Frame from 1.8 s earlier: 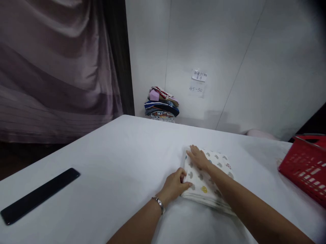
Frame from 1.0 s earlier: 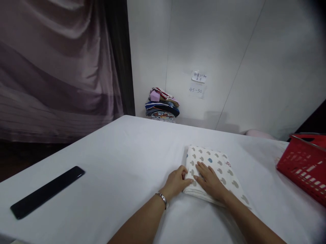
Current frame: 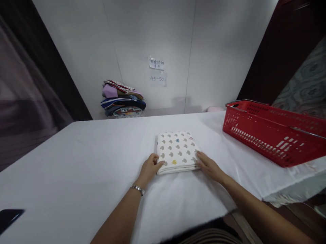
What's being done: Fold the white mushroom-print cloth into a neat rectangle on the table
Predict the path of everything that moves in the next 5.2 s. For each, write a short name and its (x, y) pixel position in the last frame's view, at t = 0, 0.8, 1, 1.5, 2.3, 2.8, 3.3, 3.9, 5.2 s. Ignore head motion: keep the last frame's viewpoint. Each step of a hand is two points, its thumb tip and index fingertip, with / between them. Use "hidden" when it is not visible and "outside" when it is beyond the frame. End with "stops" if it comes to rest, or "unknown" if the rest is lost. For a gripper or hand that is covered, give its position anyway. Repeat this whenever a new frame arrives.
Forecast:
white mushroom-print cloth: (177, 151) (181, 156) stops
left hand: (163, 162)/(159, 160) (165, 161)/(159, 161) (169, 156)/(162, 149) (178, 158)/(174, 150) (179, 156)/(173, 148) (179, 156)/(173, 148) (180, 157)/(174, 148) (181, 157)/(175, 149) (175, 176)/(175, 169)
right hand: (197, 163)/(194, 154) (201, 156)/(202, 148) (200, 149)/(200, 149) (195, 145)/(194, 147) (191, 138)/(192, 143) (187, 136)/(188, 133) (179, 141)/(181, 136) (158, 144)/(160, 137) (201, 170)/(194, 163)

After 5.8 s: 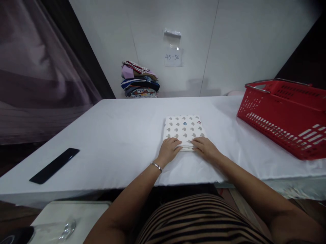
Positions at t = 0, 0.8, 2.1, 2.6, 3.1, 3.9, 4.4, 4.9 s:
left hand: (181, 147)/(182, 144) (182, 149)/(182, 146) (180, 151)/(183, 145) (180, 150)/(182, 145) (180, 141)/(178, 134) (177, 123)/(171, 118) (176, 124)/(170, 119) (177, 132)/(173, 126)
right hand: (194, 148)/(189, 143) (197, 149)/(192, 146) (204, 146)/(197, 144) (201, 149)/(196, 146) (186, 141)/(184, 134) (189, 127)/(189, 121) (187, 121)/(190, 116) (197, 133)/(203, 126)

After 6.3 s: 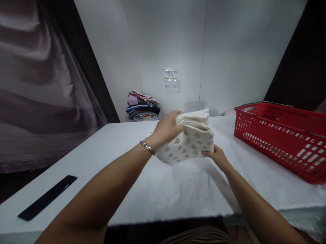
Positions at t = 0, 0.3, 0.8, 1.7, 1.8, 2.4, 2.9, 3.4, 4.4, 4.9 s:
white mushroom-print cloth: (185, 138) (186, 142) (185, 157) stops
left hand: (181, 128)/(181, 114) (168, 131)/(169, 127) (165, 157)/(162, 154) (166, 154)/(164, 155) (166, 155)/(163, 154) (165, 149)/(163, 149) (165, 148)/(163, 149) (175, 149)/(170, 143) (176, 146)/(168, 142) (163, 151)/(162, 149)
right hand: (202, 152)/(203, 142) (214, 130)/(213, 118) (185, 152)/(183, 148) (170, 174)/(167, 163) (168, 177)/(165, 165) (160, 186)/(158, 168) (184, 175)/(179, 163) (195, 172)/(193, 161) (186, 145)/(188, 140) (186, 148)/(186, 145)

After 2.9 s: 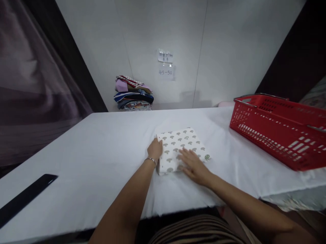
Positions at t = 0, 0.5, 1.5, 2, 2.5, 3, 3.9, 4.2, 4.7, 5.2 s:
left hand: (161, 141)/(159, 142) (171, 142)/(166, 136) (172, 138)/(164, 134) (158, 144)/(157, 142) (164, 149)/(158, 152) (161, 150)/(158, 152) (160, 142)/(158, 145) (163, 138)/(158, 141) (158, 138)/(157, 145) (164, 153)/(159, 158)
right hand: (182, 169)/(177, 157) (192, 165)/(190, 154) (183, 137)/(184, 132) (183, 141)/(183, 137) (180, 151)/(179, 146) stops

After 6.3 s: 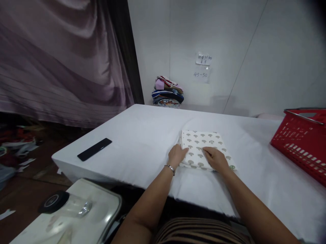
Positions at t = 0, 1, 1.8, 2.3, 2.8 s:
left hand: (187, 149)/(182, 151) (186, 155)/(179, 160) (183, 146)/(181, 150) (187, 141)/(182, 143) (186, 137)/(182, 140)
right hand: (205, 151)/(201, 151) (219, 150)/(217, 148) (225, 149)/(224, 147) stops

